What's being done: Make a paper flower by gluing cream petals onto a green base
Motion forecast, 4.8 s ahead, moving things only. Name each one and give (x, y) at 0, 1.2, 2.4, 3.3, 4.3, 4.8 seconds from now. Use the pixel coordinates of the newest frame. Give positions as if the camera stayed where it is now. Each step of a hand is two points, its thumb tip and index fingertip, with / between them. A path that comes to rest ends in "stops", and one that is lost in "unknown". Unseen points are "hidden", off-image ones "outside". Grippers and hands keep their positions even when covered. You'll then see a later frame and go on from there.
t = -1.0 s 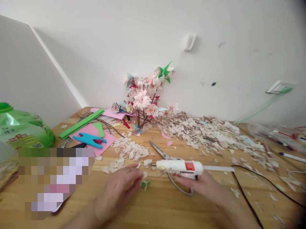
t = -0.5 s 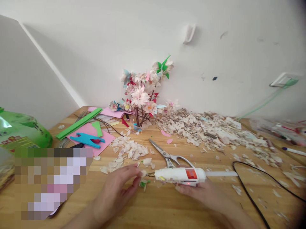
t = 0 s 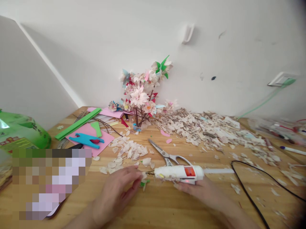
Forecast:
white hot glue gun: (185, 173) (187, 175) (195, 155) (193, 151) stops
small paper flower with green base: (144, 184) (144, 184) (144, 184) (144, 184) (150, 167) (151, 166)
cream paper petal: (144, 175) (144, 175) (141, 173) (132, 167) (141, 176) (144, 178)
left hand: (138, 179)/(143, 178) (137, 181)/(144, 178) (133, 178)/(135, 171) (125, 167)/(120, 158) (135, 178)/(135, 164) (136, 181)/(138, 166)
right hand: (174, 185)/(165, 175) (177, 188)/(167, 177) (183, 163)/(179, 159) (170, 182)/(165, 173) (153, 175)/(157, 163) (152, 171)/(164, 163)

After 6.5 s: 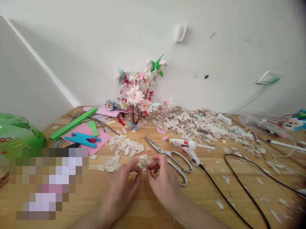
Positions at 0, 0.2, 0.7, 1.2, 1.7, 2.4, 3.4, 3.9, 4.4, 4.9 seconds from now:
small paper flower with green base: (144, 164) (144, 163) (143, 164) (143, 163) (138, 168) (136, 171) (140, 170) (139, 172) (141, 179) (143, 167)
left hand: (136, 173)/(138, 160) (136, 173)/(138, 159) (136, 173)/(135, 157) (142, 169)/(132, 154) (141, 170)/(130, 153) (137, 174)/(128, 155) (143, 179)/(130, 155) (138, 175)/(129, 157) (137, 179)/(127, 160) (140, 178)/(133, 154)
right hand: (152, 170)/(151, 160) (152, 170)/(151, 161) (151, 170)/(151, 161) (151, 168)/(153, 161) (149, 172)/(151, 168) (147, 175)/(157, 178) (144, 173)/(159, 171) (144, 175)/(158, 172) (146, 179)/(157, 179) (152, 171)/(155, 171)

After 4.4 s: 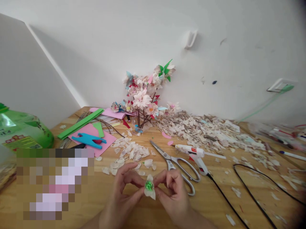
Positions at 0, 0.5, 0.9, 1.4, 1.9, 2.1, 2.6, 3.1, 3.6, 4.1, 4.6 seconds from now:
small paper flower with green base: (150, 186) (151, 174) (151, 172) (153, 172) (151, 172) (151, 171) (153, 174) (153, 173) (154, 171) (152, 175) (152, 176)
left hand: (144, 185)/(136, 165) (148, 184)/(140, 158) (144, 176)/(140, 161) (141, 170)/(135, 161) (148, 180)/(139, 161) (148, 180)/(138, 161) (149, 180)/(139, 161) (150, 183)/(137, 160) (149, 185)/(133, 157) (144, 178)/(135, 156) (148, 176)/(134, 158)
right hand: (154, 186)/(165, 187) (159, 178)/(163, 178) (159, 177)/(160, 176) (150, 178)/(161, 168) (151, 173)/(161, 167) (151, 173)/(161, 166) (153, 174)/(160, 164) (155, 173)/(162, 166) (158, 171)/(164, 166) (157, 174)/(162, 168) (157, 172)/(160, 169)

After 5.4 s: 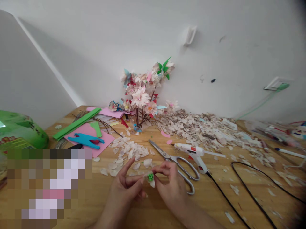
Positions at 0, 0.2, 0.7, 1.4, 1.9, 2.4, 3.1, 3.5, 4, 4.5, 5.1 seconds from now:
small paper flower with green base: (151, 178) (150, 177) (151, 177) (151, 177) (153, 172) (152, 174) (149, 186) (147, 188) stops
left hand: (148, 177)/(132, 159) (147, 177)/(132, 159) (147, 177)/(132, 159) (147, 177)/(133, 159) (142, 182)/(135, 161) (142, 185)/(134, 159) (79, 140)/(96, 136) (111, 148)/(112, 148) (113, 149)/(112, 148) (108, 147)/(106, 163) (126, 160)/(121, 160)
right hand: (155, 173)/(159, 168) (155, 173)/(160, 168) (156, 174)/(159, 167) (156, 175)/(159, 167) (158, 173)/(161, 164) (156, 175)/(159, 162) (160, 184)/(151, 169) (165, 190)/(149, 168) (161, 168)/(158, 168) (144, 166)/(143, 166) (145, 167)/(135, 159)

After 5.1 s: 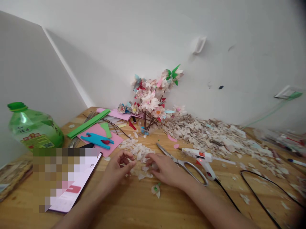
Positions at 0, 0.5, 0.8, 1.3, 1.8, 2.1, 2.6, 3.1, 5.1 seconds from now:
left hand: (138, 161)/(132, 160) (130, 152)/(123, 162) (131, 156)/(133, 153) (138, 167)/(142, 157) (133, 163)/(136, 154) (147, 183)/(151, 163) (147, 182)/(151, 163) (144, 176)/(147, 160) (150, 169)/(141, 158)
right hand: (154, 169)/(144, 161) (153, 162)/(151, 154) (154, 160)/(150, 151) (155, 157)/(148, 146) (155, 158)/(150, 150) (156, 159)/(147, 152) (156, 158)/(149, 152) (155, 161)/(148, 154) (202, 166)/(204, 165)

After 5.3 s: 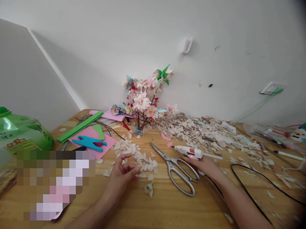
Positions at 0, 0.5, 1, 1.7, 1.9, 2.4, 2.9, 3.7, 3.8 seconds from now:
white hot glue gun: (192, 153) (181, 174) (178, 177) (177, 178) (177, 179) (177, 178) (181, 174) (193, 154) (194, 154)
right hand: (184, 156)/(184, 155) (169, 179)/(172, 181) (166, 180)/(173, 184) (166, 180)/(175, 185) (165, 181)/(174, 186) (166, 180)/(174, 186) (170, 177)/(176, 181) (186, 159)/(186, 156) (199, 165)/(206, 164)

